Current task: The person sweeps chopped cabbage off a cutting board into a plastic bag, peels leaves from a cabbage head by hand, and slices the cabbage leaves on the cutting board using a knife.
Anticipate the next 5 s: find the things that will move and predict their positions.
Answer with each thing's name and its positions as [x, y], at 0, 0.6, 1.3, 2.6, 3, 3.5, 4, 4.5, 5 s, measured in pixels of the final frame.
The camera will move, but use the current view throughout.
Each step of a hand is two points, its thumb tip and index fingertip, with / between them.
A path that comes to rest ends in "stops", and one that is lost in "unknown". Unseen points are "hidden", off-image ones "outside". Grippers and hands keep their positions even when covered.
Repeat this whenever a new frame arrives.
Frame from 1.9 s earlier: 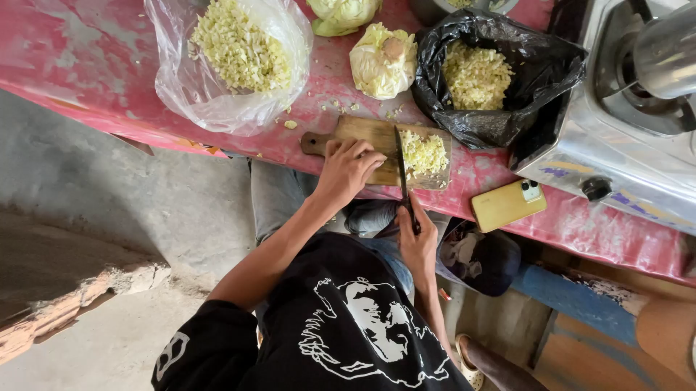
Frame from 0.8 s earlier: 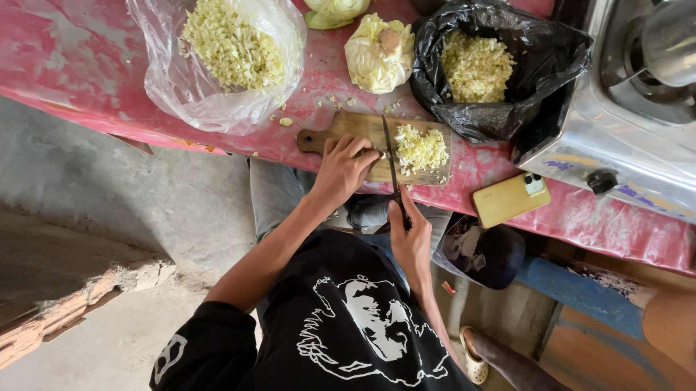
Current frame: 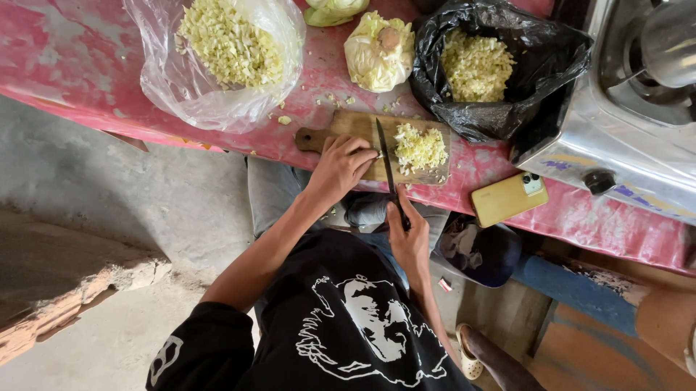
kitchen knife with dark handle: [390, 178] [387, 174] [385, 169] [386, 166] [382, 167] [380, 167] [383, 168] [386, 168] [389, 169]
left hand: [369, 162]/[374, 155] [367, 161]/[372, 154] [368, 161]/[372, 154] [367, 162]/[372, 155] [367, 161]/[371, 155] [368, 160]/[371, 154] [369, 161]/[371, 155] [358, 161]/[370, 153] [354, 160]/[369, 155]
right hand: [390, 206]/[401, 186] [387, 200]/[392, 181] [382, 194]/[389, 174] [388, 191]/[392, 173] [381, 194]/[390, 172] [379, 194]/[389, 171] [382, 195]/[387, 177] [392, 194]/[392, 176] [396, 196]/[396, 178]

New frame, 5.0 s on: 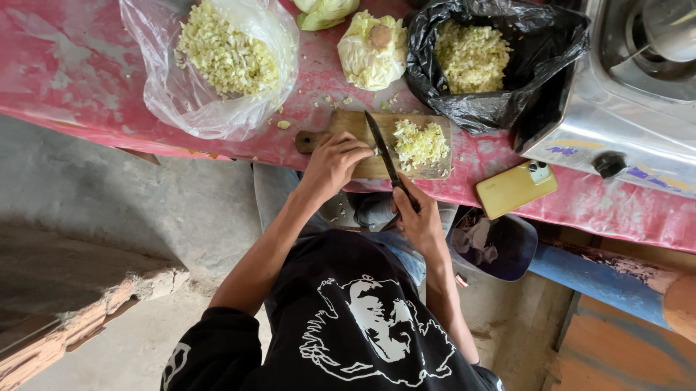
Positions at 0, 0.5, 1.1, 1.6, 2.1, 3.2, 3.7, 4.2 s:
right hand: [397, 193]/[398, 174] [382, 194]/[390, 171] [392, 188]/[392, 169] [396, 188]/[396, 169] [384, 193]/[391, 169] [384, 195]/[390, 170] [389, 187]/[390, 169] [389, 186]/[391, 166]

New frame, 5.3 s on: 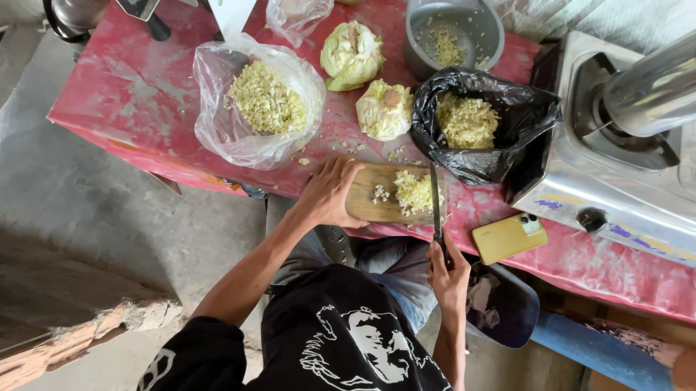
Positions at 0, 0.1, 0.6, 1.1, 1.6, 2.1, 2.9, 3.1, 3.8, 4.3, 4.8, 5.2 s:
wooden cutting board: [389, 193] [387, 192] [295, 181] [196, 167] [198, 149] [194, 143] [199, 133] [197, 133] [196, 128] [206, 128] [341, 202] [407, 186]
kitchen knife with dark handle: [436, 215] [437, 213] [372, 185] [285, 178] [224, 186] [241, 155] [252, 131] [276, 123] [265, 132] [325, 139] [443, 203] [483, 180]
small pile of chopped cabbage: [414, 192] [413, 191] [324, 172] [218, 156] [219, 139] [230, 129] hidden hidden hidden hidden hidden hidden
left hand: [363, 222]/[359, 164] [359, 223]/[353, 167] [272, 224]/[243, 167] [184, 218]/[131, 172] [186, 192]/[132, 144] [178, 190]/[128, 134] [179, 186]/[128, 124] [176, 183]/[124, 125] [180, 180]/[126, 128] [186, 186]/[128, 138] [307, 246]/[287, 195] [377, 216]/[374, 170]
right hand: [433, 244]/[442, 227] [434, 241]/[443, 223] [379, 221]/[383, 197] [299, 218]/[296, 186] [251, 217]/[240, 191] [261, 179]/[251, 159] [271, 150]/[263, 132] [282, 135]/[275, 127] [286, 155]/[276, 137] [341, 167]/[332, 149] [439, 230]/[432, 237] [476, 208]/[478, 195]

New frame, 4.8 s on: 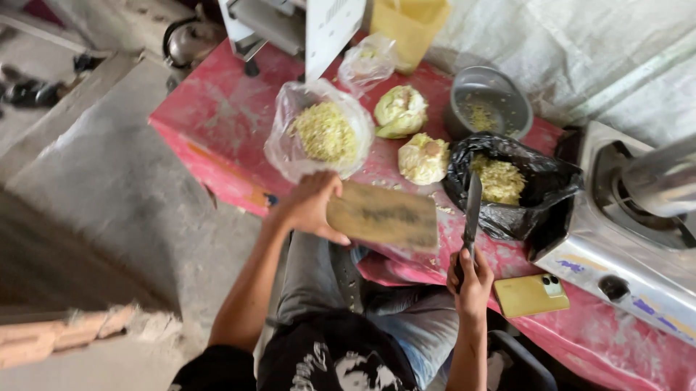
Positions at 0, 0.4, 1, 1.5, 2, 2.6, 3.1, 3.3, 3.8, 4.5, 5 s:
wooden cutting board: [377, 215] [442, 216] [439, 214] [430, 211] [421, 212] stops
kitchen knife with dark handle: [471, 227] [507, 211] [484, 212] [474, 224] [463, 225] [458, 226] [449, 228] stops
pale cabbage head: [424, 160] [424, 160] [424, 160] [424, 160] [424, 160] [428, 140] [427, 141] [427, 140] [427, 140] [427, 147] [422, 152]
left hand: [344, 241]/[335, 194] [408, 231]/[411, 188] [407, 232]/[413, 187] [402, 230]/[410, 183] [410, 191]/[409, 170] [432, 157]/[426, 116] [428, 156]/[421, 120] [429, 156]/[420, 118] [426, 167]/[412, 115] [429, 172]/[414, 119] [427, 175]/[413, 123]
right hand: [466, 251]/[458, 259] [503, 237]/[505, 226] [490, 240]/[492, 223] [475, 242]/[482, 227] [467, 248]/[473, 232] [465, 252]/[471, 232] [458, 243]/[469, 227] [457, 241]/[470, 226] [454, 239]/[474, 221] [445, 175]/[457, 146] [443, 159]/[451, 133]

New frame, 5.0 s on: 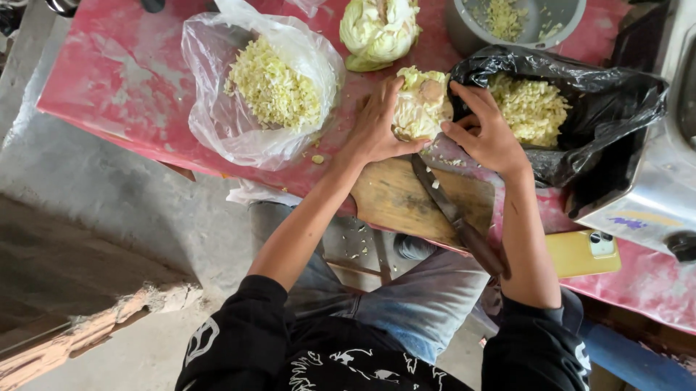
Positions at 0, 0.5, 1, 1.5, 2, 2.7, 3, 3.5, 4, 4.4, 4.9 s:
pale cabbage head: [420, 104] [420, 104] [423, 105] [439, 104] [436, 101] [451, 97] [447, 89] [428, 101] [427, 128] stops
left hand: [425, 145]/[401, 76] [427, 146]/[403, 78] [428, 144]/[403, 74] [427, 152]/[427, 92] [418, 124]/[413, 106] [432, 148]/[431, 88] [422, 123]/[411, 86] [393, 105]/[402, 76] [405, 114]/[413, 101] [412, 113]/[408, 107] [423, 115]/[424, 98]
right hand: [443, 129]/[453, 87] [436, 133]/[447, 92] [440, 141]/[454, 99] [441, 139]/[476, 90] [439, 142]/[495, 73] [474, 115]/[499, 73] [463, 118]/[501, 91] [453, 124]/[470, 120] [456, 127]/[475, 95] [450, 130]/[459, 105] [463, 120]/[470, 114]

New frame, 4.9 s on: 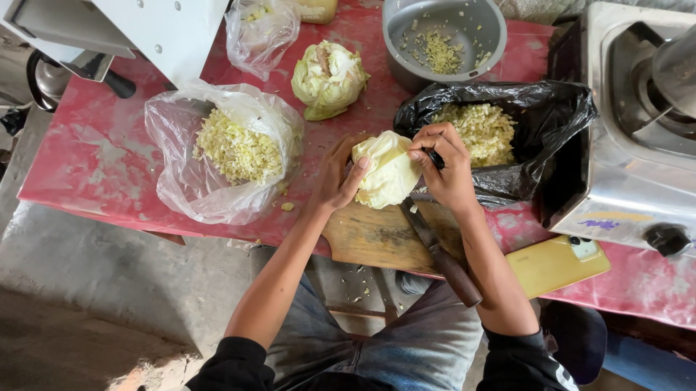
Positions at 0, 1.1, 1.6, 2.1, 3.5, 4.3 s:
left hand: [366, 156]/[371, 141] [359, 153]/[368, 141] [370, 159]/[367, 144] [367, 158]/[366, 137] [384, 175]/[381, 151] [382, 168]/[371, 153]
right hand: [408, 154]/[412, 147] [408, 163]/[413, 157] [409, 161]/[414, 158] [401, 169]/[412, 160] [423, 161]/[425, 162] [391, 183]/[408, 177]

